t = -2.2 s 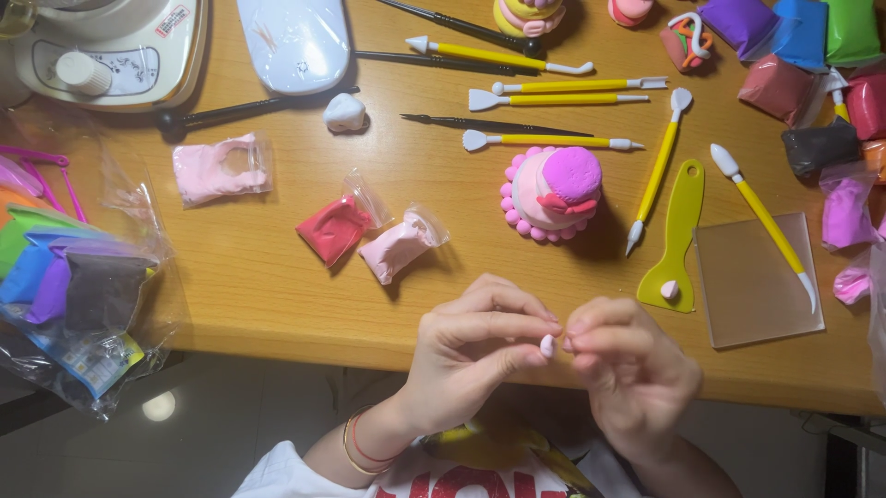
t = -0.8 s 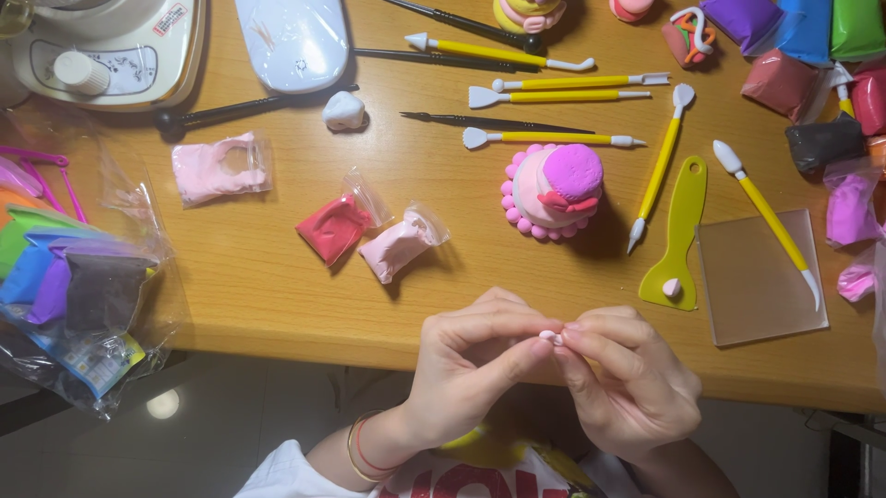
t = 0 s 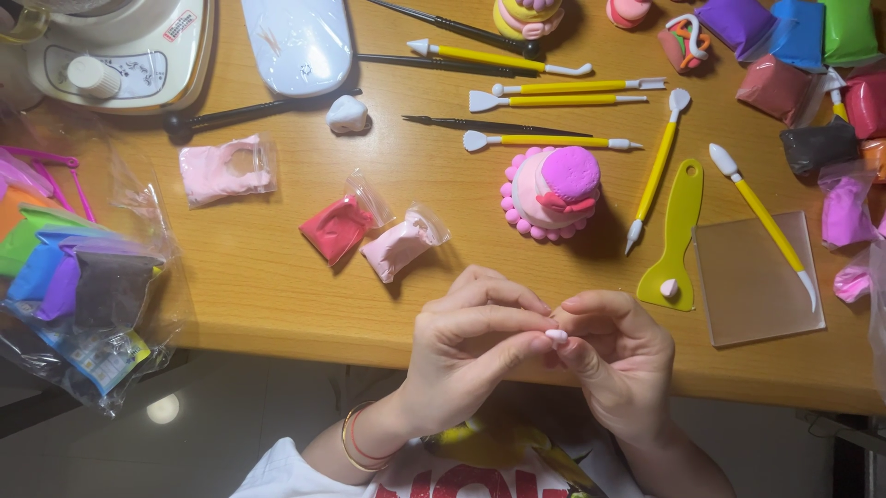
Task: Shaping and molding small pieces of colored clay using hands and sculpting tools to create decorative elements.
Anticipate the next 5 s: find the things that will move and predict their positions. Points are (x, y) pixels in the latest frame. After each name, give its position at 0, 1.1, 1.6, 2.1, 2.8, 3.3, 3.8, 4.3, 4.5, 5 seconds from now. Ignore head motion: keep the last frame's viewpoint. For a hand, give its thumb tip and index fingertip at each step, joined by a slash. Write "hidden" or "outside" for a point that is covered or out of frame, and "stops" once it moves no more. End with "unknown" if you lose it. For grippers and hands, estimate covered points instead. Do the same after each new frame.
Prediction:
small pale pink clay piece: (556, 336) (556, 339) (558, 350) (566, 338) (581, 350) (564, 343) (565, 331) (577, 321) (579, 325) (576, 330)
left hand: (550, 337)/(555, 331) (548, 349)/(551, 345) (555, 367)/(560, 343) (562, 340)/(549, 328) (565, 364)/(563, 346) (566, 363)/(557, 345) (558, 349)/(552, 333) (568, 331)/(562, 315) (561, 339)/(568, 320) (560, 341)/(569, 325)
right hand: (562, 344)/(572, 313) (576, 349)/(569, 329) (576, 349)/(563, 332) (570, 340)/(564, 333) (581, 360)/(585, 331) (576, 345)/(574, 340) (585, 357)/(579, 308) (582, 328)/(572, 326) (581, 331)/(569, 333) (581, 339)/(568, 337)

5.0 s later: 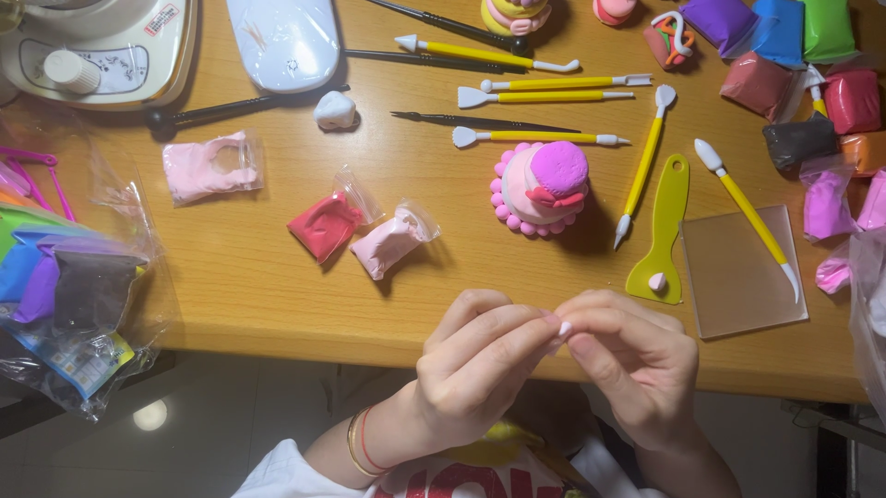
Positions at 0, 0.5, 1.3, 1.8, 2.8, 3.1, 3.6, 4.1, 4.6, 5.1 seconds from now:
small pale pink clay piece: (563, 329) (563, 331) (546, 342) (548, 339) (556, 342) (551, 341) (545, 348) (554, 318) stops
left hand: (548, 341)/(556, 324) (544, 344)/(552, 319) (544, 354)/(544, 341) (544, 351)/(542, 341) (544, 348)/(545, 339) (538, 339)/(547, 332) (543, 348)/(554, 344) (555, 346)/(555, 319) (557, 337)/(560, 319) (554, 336)/(556, 313)
right hand: (569, 338)/(556, 336) (560, 343)/(558, 327) (555, 358)/(562, 336) (555, 351)/(561, 338) (578, 352)/(564, 335) (565, 352)/(557, 348) (559, 362)/(546, 350) (568, 338)/(565, 326) (566, 319)/(565, 308) (562, 324)/(561, 298)

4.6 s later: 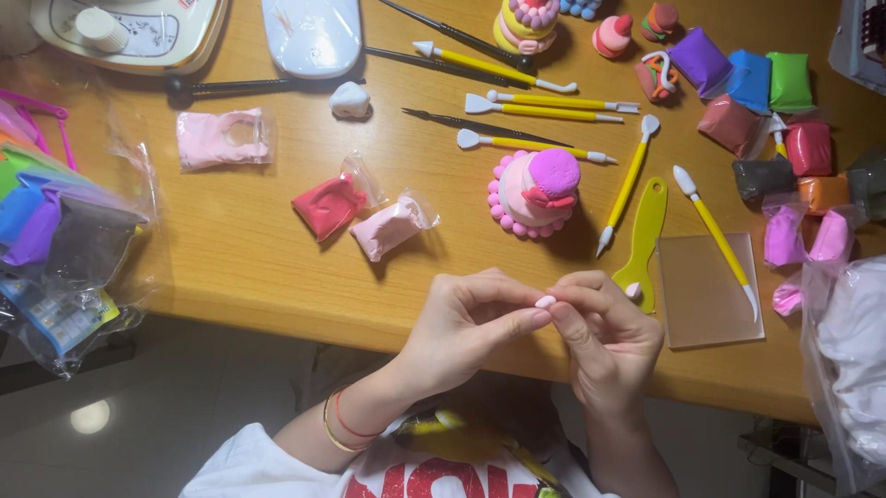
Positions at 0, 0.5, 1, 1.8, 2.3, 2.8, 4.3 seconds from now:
small pale pink clay piece: (545, 302) (549, 301) (534, 286) (531, 291) (532, 291) (536, 297) (545, 301)
left hand: (547, 318)/(550, 304) (544, 317)/(547, 298) (533, 291)/(535, 282) (540, 303)/(532, 292) (534, 298)/(534, 293) (536, 303)/(534, 282) (539, 296)/(540, 291)
right hand: (555, 306)/(554, 296) (551, 310)/(552, 286) (537, 291)/(537, 285) (532, 295)/(535, 288) (540, 302)/(540, 291) (550, 307)/(547, 296) (598, 305)/(593, 292)

